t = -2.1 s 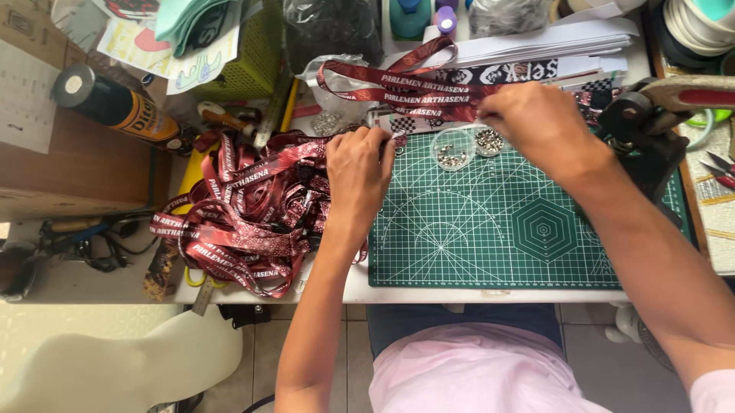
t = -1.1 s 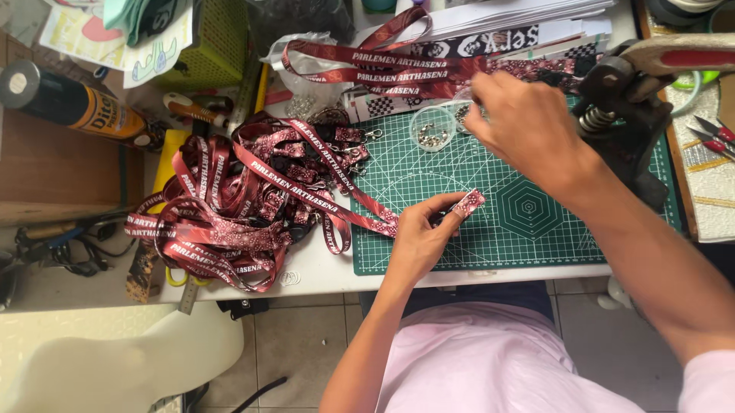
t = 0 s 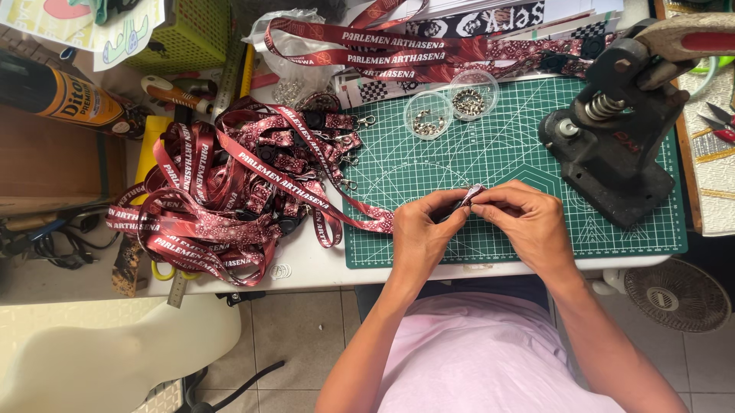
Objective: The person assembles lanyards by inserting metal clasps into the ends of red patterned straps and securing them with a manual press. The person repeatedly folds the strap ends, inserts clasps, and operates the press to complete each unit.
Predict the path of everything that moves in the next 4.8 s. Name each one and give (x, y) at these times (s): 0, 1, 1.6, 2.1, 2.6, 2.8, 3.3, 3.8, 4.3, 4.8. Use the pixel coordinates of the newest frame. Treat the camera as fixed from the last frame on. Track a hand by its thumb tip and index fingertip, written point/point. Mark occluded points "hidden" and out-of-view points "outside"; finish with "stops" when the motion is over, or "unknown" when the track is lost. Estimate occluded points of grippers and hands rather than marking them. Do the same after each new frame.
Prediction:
left hand: (467, 208)/(467, 190) (471, 211)/(469, 196) (473, 212)/(470, 195) (469, 208)/(466, 194) (472, 206)/(469, 193) (472, 206)/(470, 193) (470, 206)/(471, 193) (470, 200)/(469, 184) (461, 193)/(461, 178) (461, 192)/(460, 177)
right hand: (478, 210)/(475, 197) (481, 208)/(480, 199) (477, 209)/(469, 189) (477, 205)/(473, 192) (478, 205)/(473, 192) (478, 204)/(474, 190) (482, 203)/(480, 191) (482, 194)/(486, 188) (482, 155)/(479, 136) (480, 98)/(478, 99)

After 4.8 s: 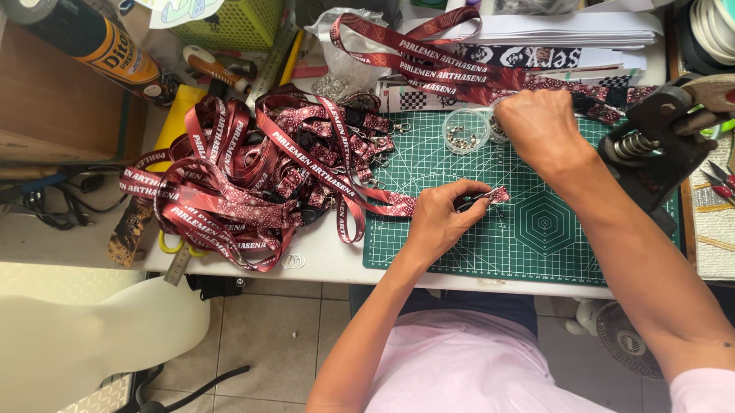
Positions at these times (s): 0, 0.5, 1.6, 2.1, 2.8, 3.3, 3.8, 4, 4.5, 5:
red patterned lanyard with black buckle and metal clasp: (349, 192) (354, 190) (356, 193) (357, 191) (364, 190) (364, 183) stops
small silver rivet cap: hidden hidden hidden (491, 149) (516, 215) (512, 218) (516, 222) (516, 226) hidden hidden
left hand: (488, 201)/(487, 188) (493, 205)/(493, 193) (495, 207)/(494, 195) (497, 208)/(496, 195) (512, 231)/(519, 225) (511, 231)/(518, 228) (514, 237)/(523, 233) (511, 239)/(522, 234) (513, 242)/(515, 239) (510, 242)/(500, 245)
right hand: (512, 120)/(509, 121) (524, 107)/(528, 99) (468, 128)/(467, 134) (498, 152)/(491, 144) (522, 213)/(515, 217) (517, 218)/(513, 223) (520, 226)/(522, 231) (519, 229)/(522, 233) (519, 229)/(515, 233) (518, 230)/(514, 236)

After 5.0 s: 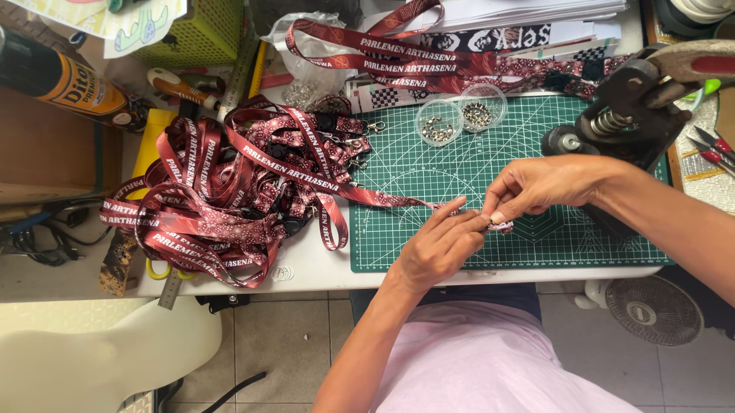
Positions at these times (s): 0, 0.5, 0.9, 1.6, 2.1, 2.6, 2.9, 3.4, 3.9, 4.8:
small silver rivet: hidden hidden hidden hidden hidden hidden (465, 183) (454, 205) (442, 203) hidden
left hand: (486, 234)/(475, 238) (469, 208)/(458, 197) (462, 215)/(455, 198) (450, 207)/(443, 195) (424, 208)/(436, 180) (426, 204)/(433, 180) (434, 195)/(435, 176) (433, 195)/(432, 179) (431, 193)/(430, 180) (436, 203)/(434, 187)
right hand: (496, 220)/(494, 226) (483, 209)/(472, 195) (487, 202)/(481, 189) (496, 140)/(496, 127) (489, 105)/(486, 109) (481, 105)/(478, 101) (471, 183)/(462, 183) (462, 203)/(452, 199) (450, 204)/(442, 195) (443, 202)/(440, 178)

